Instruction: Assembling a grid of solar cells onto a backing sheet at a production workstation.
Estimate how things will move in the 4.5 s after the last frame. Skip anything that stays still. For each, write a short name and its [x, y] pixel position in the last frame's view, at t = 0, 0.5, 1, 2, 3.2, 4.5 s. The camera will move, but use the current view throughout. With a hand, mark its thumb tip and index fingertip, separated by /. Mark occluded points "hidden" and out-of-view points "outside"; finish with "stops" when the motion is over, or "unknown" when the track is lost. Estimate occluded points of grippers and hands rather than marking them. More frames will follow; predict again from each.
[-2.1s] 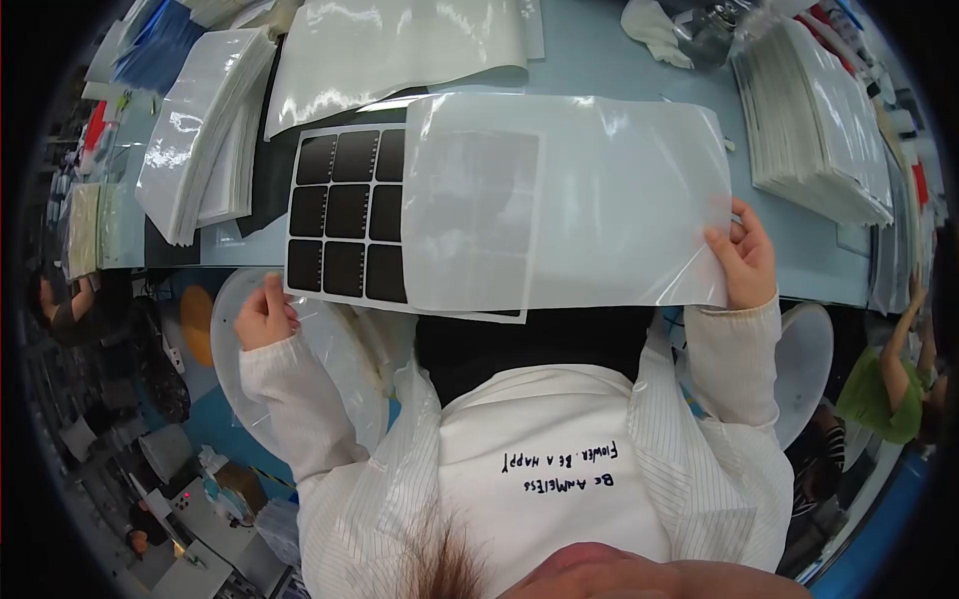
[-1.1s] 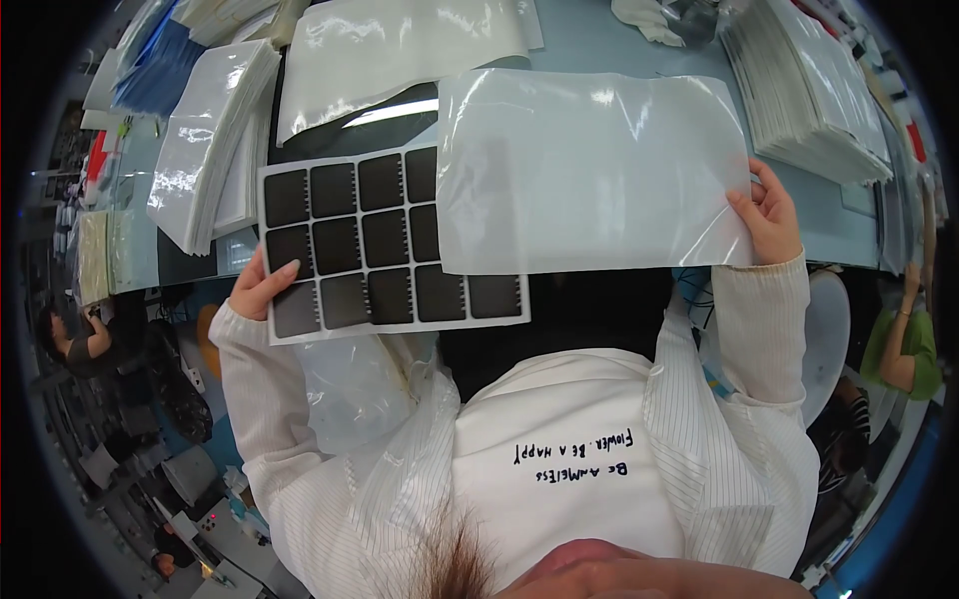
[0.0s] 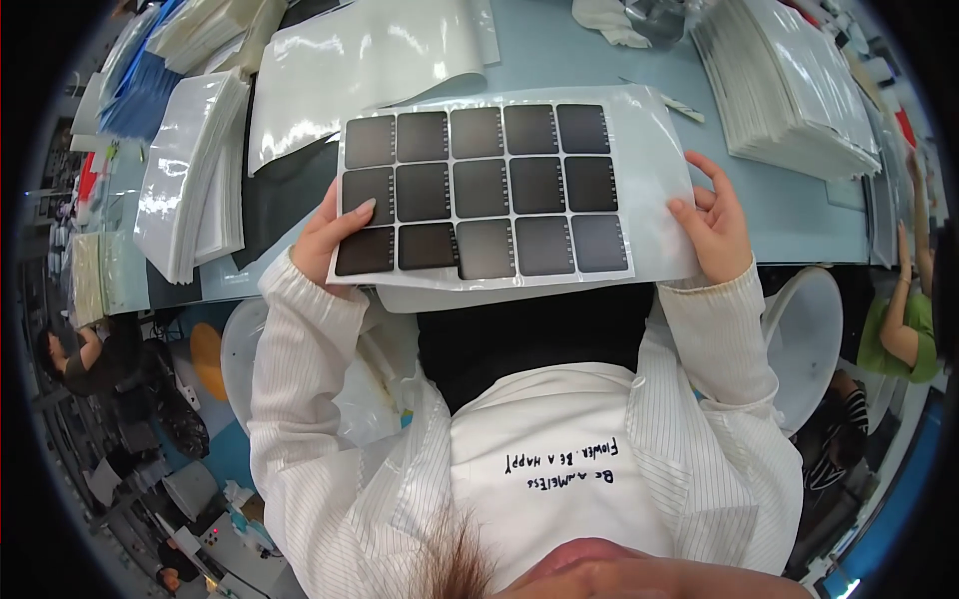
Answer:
sheet with grid of dark solar cells: [481, 189] [494, 192] [501, 188] [533, 205] [517, 199] [498, 195]
translucent white backing sheet: [532, 195] [528, 193] [525, 194] [529, 203] [522, 201] [508, 198]
left hand: [367, 205]/[373, 162] [394, 218]/[381, 180] [394, 199]/[398, 176] [398, 242]/[380, 195] [370, 225]/[372, 178] [361, 239]/[360, 172]
right hand: [674, 203]/[685, 155] [683, 219]/[697, 165] [707, 233]/[712, 177] [650, 202]/[634, 160] [636, 224]/[635, 152] unknown

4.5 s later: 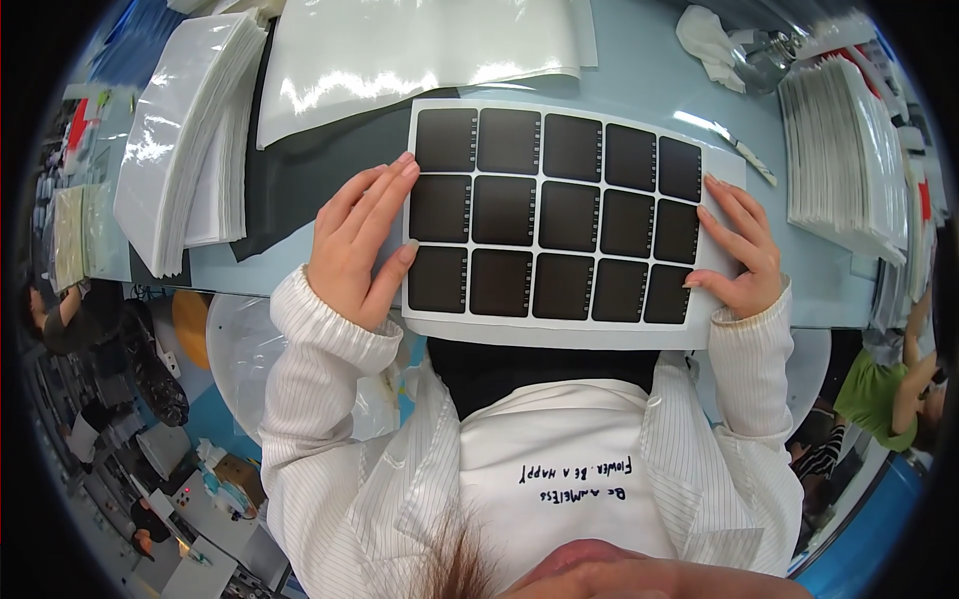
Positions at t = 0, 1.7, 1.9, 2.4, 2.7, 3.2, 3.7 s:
sheet with grid of dark solar cells: [563, 217] [547, 198] [547, 184] [583, 184] stops
translucent white backing sheet: [581, 229] [569, 212] [571, 198] [624, 209] stops
small white-handled craft knife: [746, 154] [746, 154] [746, 154] [746, 154] [734, 126] [758, 139] [698, 160]
left hand: [399, 247]/[408, 166] [387, 242]/[384, 170] [384, 227]/[390, 155] [351, 222]/[368, 149] [635, 163]/[682, 130] [657, 109]/[723, 68] [655, 101]/[723, 70]

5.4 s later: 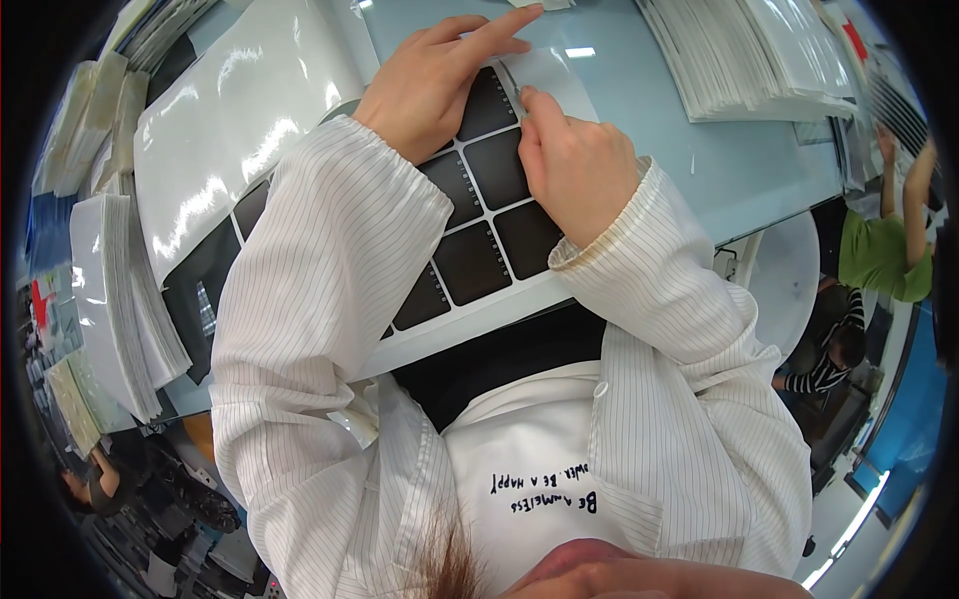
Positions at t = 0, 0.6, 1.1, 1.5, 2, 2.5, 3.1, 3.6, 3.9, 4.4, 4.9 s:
small white-handled craft knife: [521, 94] [523, 100] [531, 119] [536, 135] [556, 169] [572, 207] [592, 258] [600, 290] [603, 296] [608, 303] [634, 251]
left hand: [470, 66]/outside [474, 68]/outside [477, 67]/outside [485, 66]/outside [473, 67]/outside [472, 68]/[528, 0] [473, 65]/[531, 1] [467, 65]/[531, 1] [465, 65]/[528, 4] [468, 64]/[527, 4] [485, 58]/outside
right hand: [533, 130]/[528, 106] [535, 133]/[531, 109] [542, 150]/[539, 126] [550, 162]/[547, 137] [569, 197]/[564, 170] [586, 240]/[581, 213] [601, 285]/[595, 255] [614, 319]/[607, 289] [619, 327]/[611, 298] [620, 329]/[615, 298] [647, 268]/[638, 241]

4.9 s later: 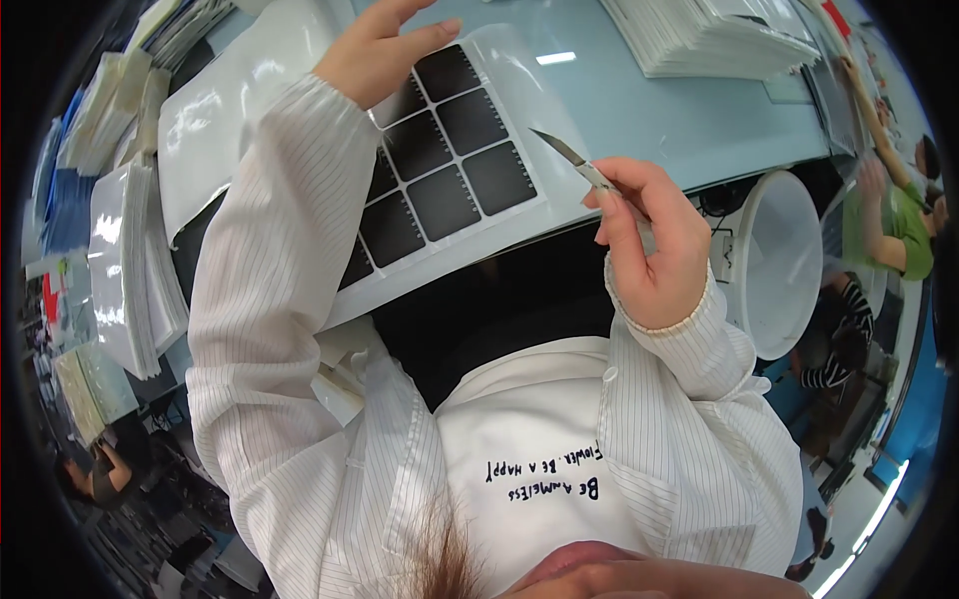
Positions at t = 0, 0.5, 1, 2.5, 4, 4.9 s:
sheet with grid of dark solar cells: [375, 165] [375, 165] [382, 168] [372, 182] [389, 177] [371, 189]
translucent white backing sheet: [415, 168] [415, 168] [386, 181] [397, 189] [409, 182] [400, 193]
small white-handled craft knife: [596, 177] [419, 266] [491, 159] [558, 212] [570, 203] [560, 215]
left hand: [454, 29]/outside [316, 365]/[338, 361] [349, 308]/[376, 313] [328, 321]/[341, 326] [335, 313]/[349, 316] [301, 317]/[316, 341]
right hand: [612, 194]/[600, 169] [448, 259]/[426, 249] [517, 172]/[504, 158] [581, 208]/[558, 197] [596, 212]/[575, 192] [582, 221]/[566, 205]

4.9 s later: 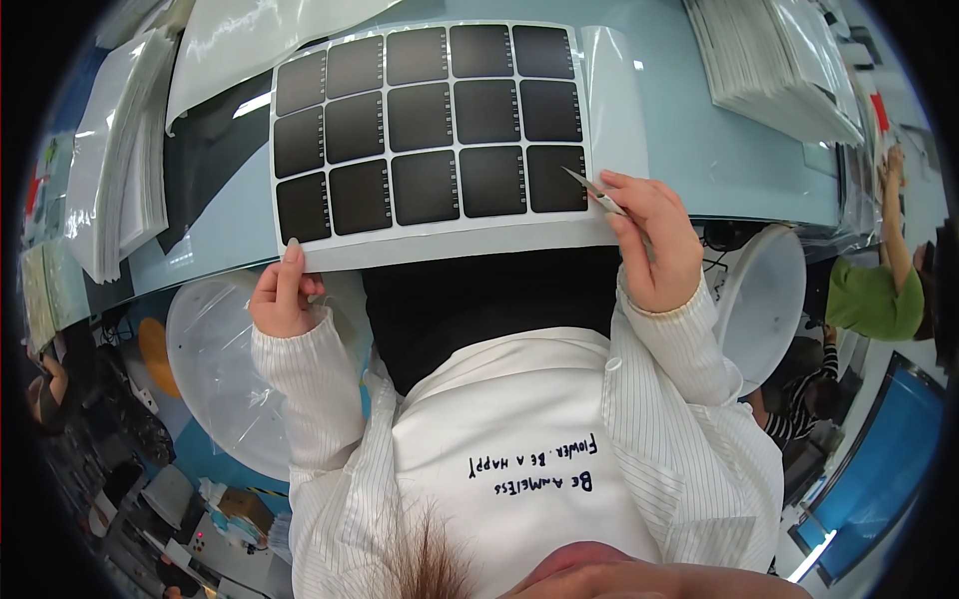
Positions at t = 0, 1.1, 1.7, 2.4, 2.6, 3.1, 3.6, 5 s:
small white-handled craft knife: [605, 201] [634, 197] [315, 242] [322, 244] [319, 247] [314, 256] [317, 252] [340, 247]
left hand: [291, 246]/[301, 276] [295, 246]/[313, 267] [298, 262]/[311, 259] [312, 265]/[318, 265] [308, 267]/[316, 262] [309, 265]/[317, 262] [310, 264]/[318, 262] [298, 270]/[299, 263]
right hand: [624, 213]/[615, 193] [649, 213]/[638, 185] [361, 242]/[328, 228] [360, 249]/[329, 238] [359, 253]/[326, 241] [371, 260]/[321, 246] [369, 254]/[325, 242] [380, 265]/[353, 238]

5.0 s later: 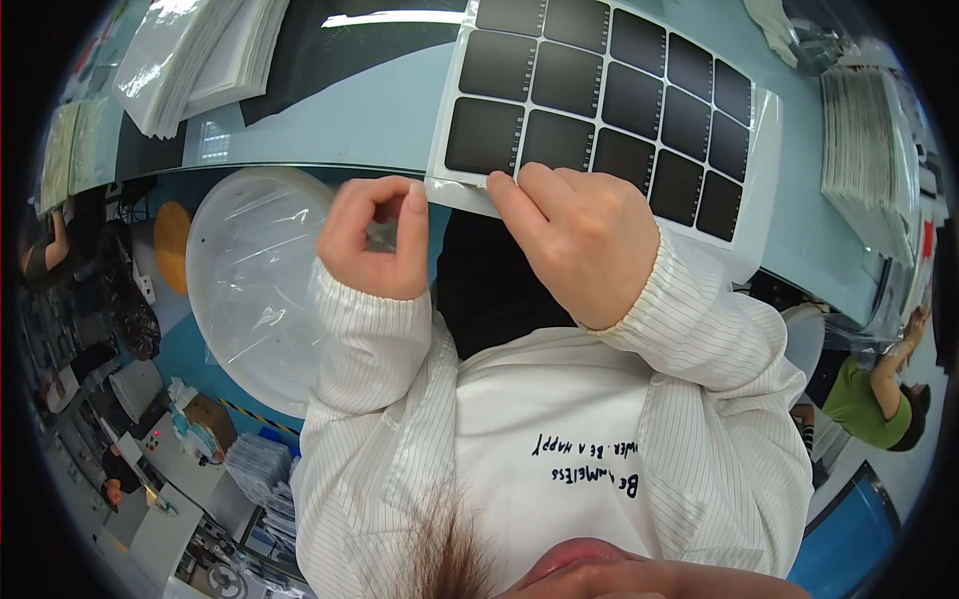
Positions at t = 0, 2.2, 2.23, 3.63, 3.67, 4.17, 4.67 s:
translucent white backing sheet: [629, 118] [629, 118] [629, 118] [629, 118] [629, 118] [702, 231] [772, 415]
small white-handled craft knife: [489, 187] [648, 223] [652, 225] [717, 251] [717, 251] [711, 290] hidden
left hand: [414, 194]/[417, 187] [402, 168]/[443, 146] [400, 167]/[442, 146] [385, 172]/[430, 150] [385, 174]/[432, 152] [529, 228]/[594, 230] [569, 209]/[590, 189]
right hand: [526, 221]/[510, 183] [694, 249]/[667, 218] [696, 249]/[670, 218] [741, 267]/[736, 250] [741, 267]/[737, 252] [720, 289]/[738, 246] [773, 422]/[770, 432]

